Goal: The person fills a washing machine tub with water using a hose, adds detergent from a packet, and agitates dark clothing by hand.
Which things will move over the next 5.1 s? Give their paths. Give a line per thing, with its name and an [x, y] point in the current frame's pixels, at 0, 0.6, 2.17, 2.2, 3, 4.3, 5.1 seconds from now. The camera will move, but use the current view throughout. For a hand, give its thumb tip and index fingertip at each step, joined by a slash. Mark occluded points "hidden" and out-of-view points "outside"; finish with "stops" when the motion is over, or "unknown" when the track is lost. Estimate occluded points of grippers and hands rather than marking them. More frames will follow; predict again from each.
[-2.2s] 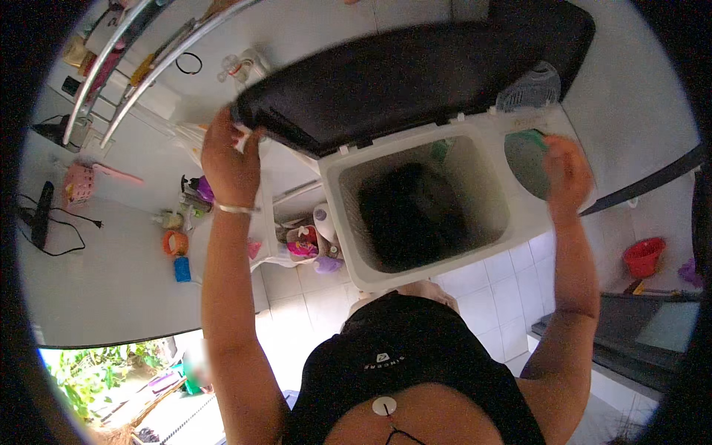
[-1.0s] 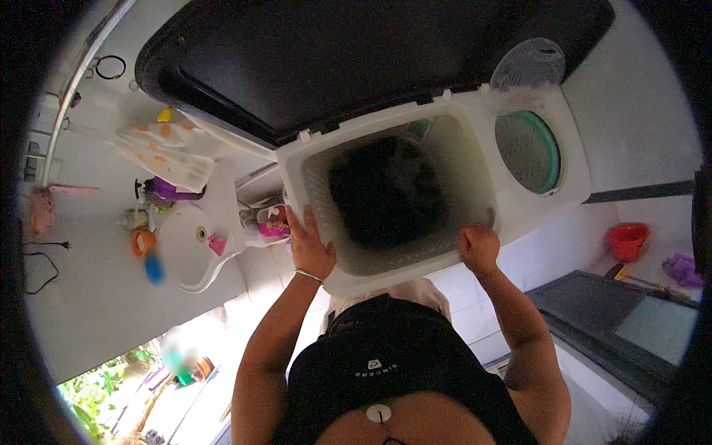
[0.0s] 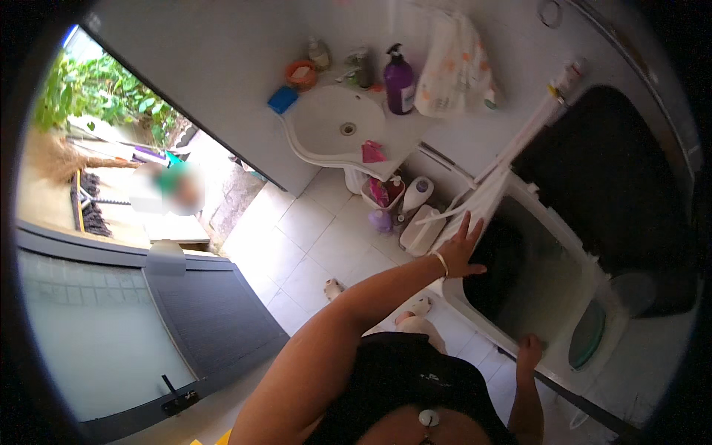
dark clothing: [493, 265] hidden [477, 287] [474, 285] [482, 273] [493, 272] [493, 272]
left hand: [478, 270]/[482, 222] [258, 300]/[248, 299] [459, 278]/[454, 253] [458, 280]/[453, 253] [459, 278]/[452, 255] [456, 266]/[449, 239] [462, 276]/[473, 252]
right hand: [526, 339]/[525, 341] [504, 309]/[504, 311] [478, 230]/[483, 223] [474, 229]/[479, 222] [487, 307]/[487, 303] [516, 332]/[518, 327] [529, 333]/[528, 336]

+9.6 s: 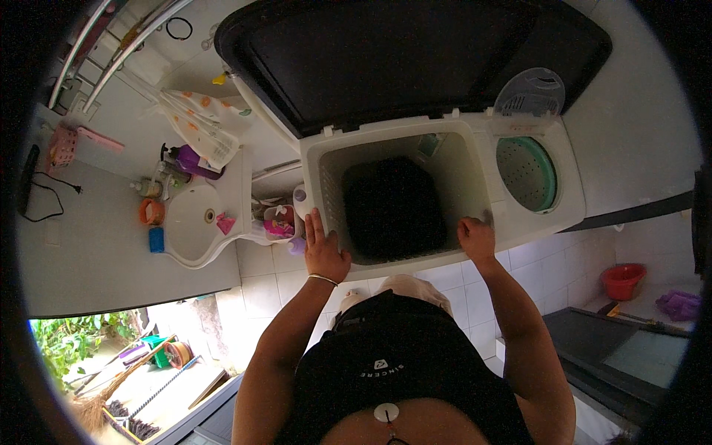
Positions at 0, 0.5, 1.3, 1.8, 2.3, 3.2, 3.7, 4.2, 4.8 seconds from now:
pink detergent packet: [226, 224] [226, 224] [226, 224] [226, 224] [226, 224] [226, 224] [228, 216] [280, 204] [377, 205]
left hand: [341, 250]/[334, 237] [341, 250]/[334, 237] [341, 250]/[334, 238] [341, 250]/[334, 240] [341, 250]/[335, 240] [250, 221]/[233, 221] [245, 210]/[234, 211] [278, 220]/[279, 205] [363, 217]/[349, 198]
right hand: [460, 226]/[464, 227] [461, 225]/[465, 226] [460, 225]/[465, 227] [460, 225]/[465, 227] [459, 224]/[463, 226] [464, 228]/[464, 219] [474, 231]/[474, 226] [461, 226]/[460, 222] [372, 213]/[365, 210]

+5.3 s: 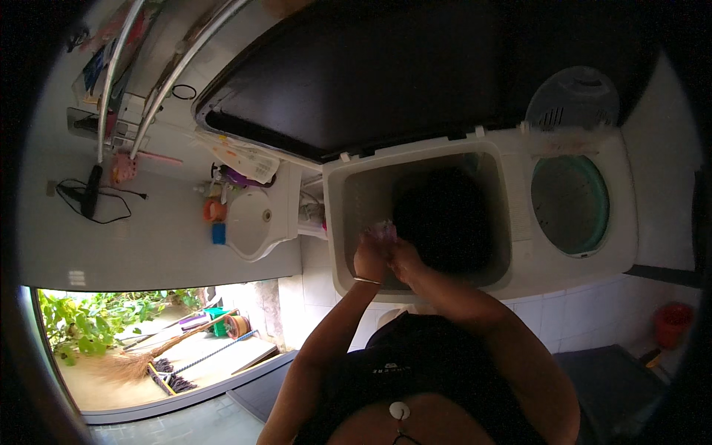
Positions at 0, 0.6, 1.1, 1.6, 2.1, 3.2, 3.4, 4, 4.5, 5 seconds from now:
pink detergent packet: [382, 234] [385, 232] [403, 233] [405, 231] [406, 231] [382, 241] [368, 236] [264, 299] [232, 300] [198, 310]
left hand: [385, 243]/[374, 234] [385, 241]/[381, 228] [396, 242]/[400, 236] [400, 238]/[400, 235] [399, 243]/[400, 236] [376, 252]/[384, 242] [372, 248]/[376, 237] [264, 288]/[286, 287] [247, 314]/[247, 304] [224, 326]/[226, 324]
right hand: [383, 240]/[382, 230] [383, 228]/[372, 229] [388, 232]/[379, 231] [396, 229]/[386, 230] [400, 233]/[389, 234] [419, 237]/[417, 232] [405, 247]/[405, 242] [296, 278]/[300, 275] [257, 282]/[260, 282] [220, 302]/[222, 303]

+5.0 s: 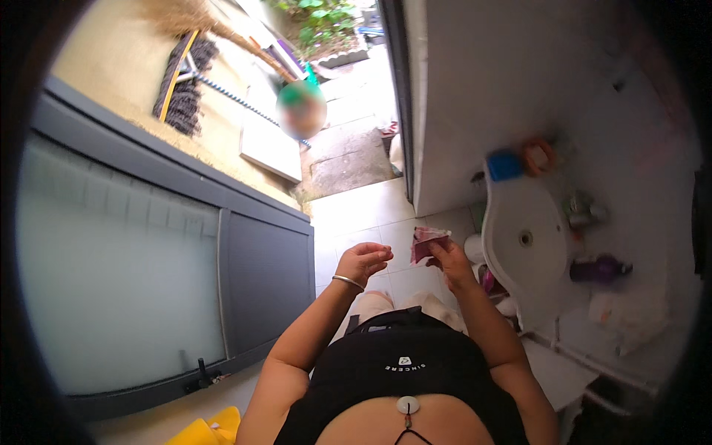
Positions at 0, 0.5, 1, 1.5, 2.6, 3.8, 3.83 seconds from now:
pink detergent packet: [427, 243] [322, 161] [306, 84] [312, 54] outside outside outside
left hand: [382, 253]/[383, 248] [314, 165]/[312, 163] [301, 89]/[300, 89] [304, 58]/[305, 59] [307, 30]/[307, 31] [318, 20]/[320, 22] [319, 19]/[320, 22]
right hand: [431, 244]/[425, 238] [320, 160]/[320, 161] [303, 83]/[303, 85] [309, 56]/[310, 58] [355, 1]/[356, 1] outside outside

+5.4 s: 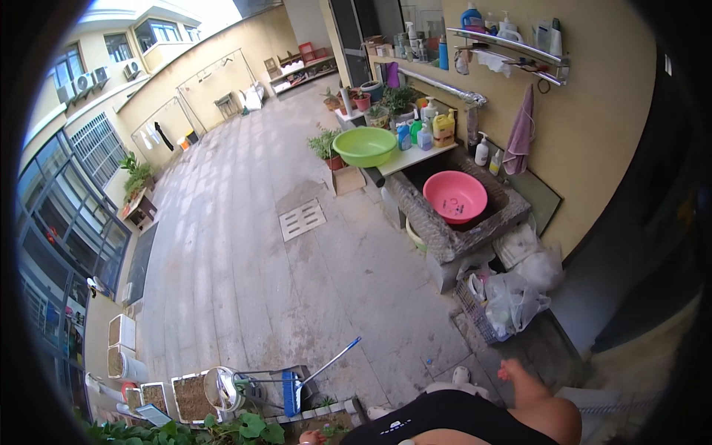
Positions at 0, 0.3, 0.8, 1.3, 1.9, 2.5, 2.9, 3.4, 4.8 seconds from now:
white water hose: hidden hidden hidden hidden hidden [589, 122] [589, 122] [589, 122] [575, 125]
left hand: [316, 428]/[318, 430] [380, 382]/[377, 383] [382, 329]/[380, 334] [485, 301]/[482, 302] [529, 294]/[521, 296] [584, 263]/[577, 263] [620, 221]/[615, 223] [598, 223]/[597, 225] [588, 148]/[585, 153]
right hand: [500, 362]/[500, 367] [557, 367]/[552, 372] [550, 392]/[546, 396] [545, 404]/[542, 405] [628, 321]/[626, 322] [639, 296]/[636, 299] [631, 322]/[630, 323] [652, 253]/[651, 254] [646, 180]/[645, 182]

